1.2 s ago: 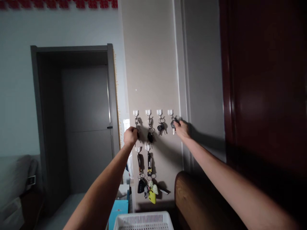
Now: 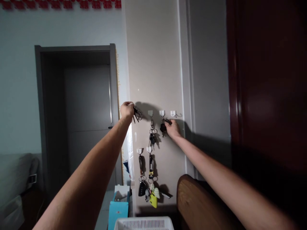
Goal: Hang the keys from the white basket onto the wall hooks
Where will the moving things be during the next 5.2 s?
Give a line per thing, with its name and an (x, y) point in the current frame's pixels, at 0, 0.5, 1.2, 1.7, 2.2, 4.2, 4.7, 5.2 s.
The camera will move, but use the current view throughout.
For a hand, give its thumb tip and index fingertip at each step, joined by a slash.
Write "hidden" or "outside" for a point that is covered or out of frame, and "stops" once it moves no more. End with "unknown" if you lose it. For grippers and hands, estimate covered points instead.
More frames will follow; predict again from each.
bunch of mixed keys on a silver clip: (136, 113) (152, 137) (145, 123) (141, 126) hidden hidden hidden hidden
square-headed dark keys on a silver clip: (153, 135) (155, 137) (151, 118) (147, 119) hidden hidden hidden hidden
small ring of black-headed keys: (163, 127) (165, 123) (157, 119) (153, 121) hidden hidden hidden hidden
key with black oval fob: (168, 123) (166, 120) (160, 120) (155, 123) hidden hidden hidden hidden
left hand: (132, 106)/(134, 104) (156, 139)/(154, 136) (148, 113)/(148, 117) (145, 115)/(149, 115) outside (137, 186)/(142, 208) (134, 175)/(139, 198) (141, 187)/(144, 207)
right hand: (164, 123)/(164, 123) (163, 117)/(164, 119) (154, 117)/(155, 119) (147, 118)/(148, 121) unknown

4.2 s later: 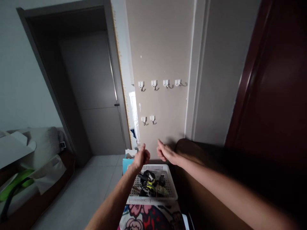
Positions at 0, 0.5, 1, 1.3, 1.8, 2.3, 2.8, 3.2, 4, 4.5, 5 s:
keychain with yellow charm and black strap: (154, 185) (154, 185) (154, 185) (154, 185) (155, 186) (153, 175) (152, 156) (155, 142) (152, 144) stops
left hand: (143, 143)/(147, 156) (140, 135)/(145, 150) (146, 144)/(149, 156) (149, 169)/(149, 174) (151, 173)/(150, 176) (150, 154)/(146, 151) (153, 135)/(151, 134) (151, 125)/(150, 124) (148, 143)/(148, 141) (142, 181)/(145, 174) (143, 175)/(145, 173)
right hand: (158, 140)/(161, 154) (164, 132)/(164, 146) (154, 147)/(159, 157) (152, 179)/(160, 183) (154, 183)/(154, 185) (150, 156)/(151, 158) (155, 133)/(155, 135) (156, 121)/(156, 123) (155, 135)/(155, 135) (158, 179)/(155, 176) (156, 177)/(153, 176)

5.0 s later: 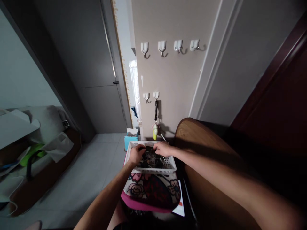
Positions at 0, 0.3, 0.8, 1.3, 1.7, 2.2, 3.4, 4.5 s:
black car key on brown strap: (149, 150) (147, 144) (146, 139) (144, 118) (149, 119) (148, 120) stops
left hand: (144, 150)/(146, 149) (145, 139)/(145, 138) (148, 127)/(147, 125) (146, 105)/(146, 105) (148, 105)/(147, 105) (148, 106)/(146, 105) (145, 98)/(140, 97) (143, 156)/(144, 151)
right hand: (156, 152)/(154, 152) (150, 145)/(150, 146) (147, 135)/(146, 137) (145, 111)/(144, 112) (147, 110)/(146, 112) (147, 110)/(146, 115) (147, 98)/(150, 97) (158, 158)/(157, 156)

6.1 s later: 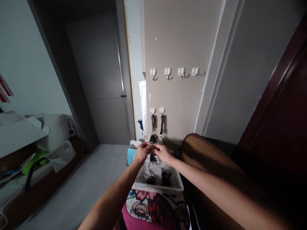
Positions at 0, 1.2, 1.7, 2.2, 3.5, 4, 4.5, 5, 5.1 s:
bunch of mixed keys on a silver clip: (153, 155) (153, 97) stops
square-headed dark keys on a silver clip: hidden hidden hidden hidden hidden (156, 165) (155, 156) (162, 147) (161, 145)
left hand: (153, 144)/(151, 147) (155, 111)/(155, 109) (159, 176)/(160, 172) (163, 184)/(163, 176) (150, 185)/(156, 181) (155, 158)/(155, 163) (154, 150)/(155, 154) (164, 145)/(163, 146) (164, 139)/(162, 140)
right hand: (152, 150)/(151, 152) (154, 87)/(153, 91) (167, 172)/(165, 172) (169, 177)/(166, 176) (162, 170)/(161, 169) (161, 169)/(158, 167) (160, 157)/(160, 159) (162, 141)/(161, 143) (163, 139)/(160, 138)

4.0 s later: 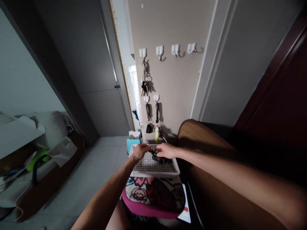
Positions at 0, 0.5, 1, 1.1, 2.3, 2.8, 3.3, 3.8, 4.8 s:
square-headed dark keys on a silver clip: (153, 152) (151, 144) (157, 135) (156, 133) (160, 76) (161, 79) stops
small ring of black-headed keys: hidden (156, 158) (156, 158) (156, 158) (156, 158) (156, 158) (156, 158) (155, 153) (154, 144)
left hand: (151, 146)/(151, 151) (150, 139)/(151, 143) (159, 133)/(158, 134) (159, 126)/(158, 128) (159, 93)/(158, 87) (152, 123)/(152, 119) (153, 160)/(154, 153) (156, 162)/(158, 162) (152, 139)/(153, 141)
right hand: (158, 156)/(155, 154) (157, 144)/(156, 146) (157, 129)/(156, 131) (157, 127)/(155, 126) (159, 69)/(158, 71) (166, 86)/(164, 85) (164, 159)/(161, 157) (163, 165)/(161, 162) (157, 138)/(153, 137)

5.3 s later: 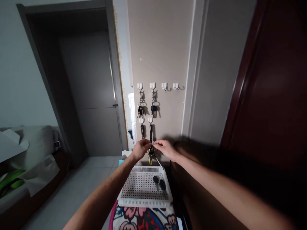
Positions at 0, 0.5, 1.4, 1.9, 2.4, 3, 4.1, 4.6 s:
small ring of black-headed keys: (151, 152) (162, 107) (164, 101) stops
key with black oval fob: (160, 183) (160, 183) (160, 183) (160, 183) (160, 182) (157, 178) hidden (177, 98)
left hand: (151, 145)/(152, 146) (160, 122)/(159, 118) (159, 132)/(159, 128) (153, 178)/(154, 174) (156, 180)/(159, 176) (155, 172)/(156, 172) (154, 144)/(154, 143) unknown
right hand: (153, 145)/(152, 147) (164, 98)/(163, 99) (166, 97)/(165, 98) (159, 172)/(156, 172) (162, 180)/(161, 183) (160, 173)/(158, 175) unknown

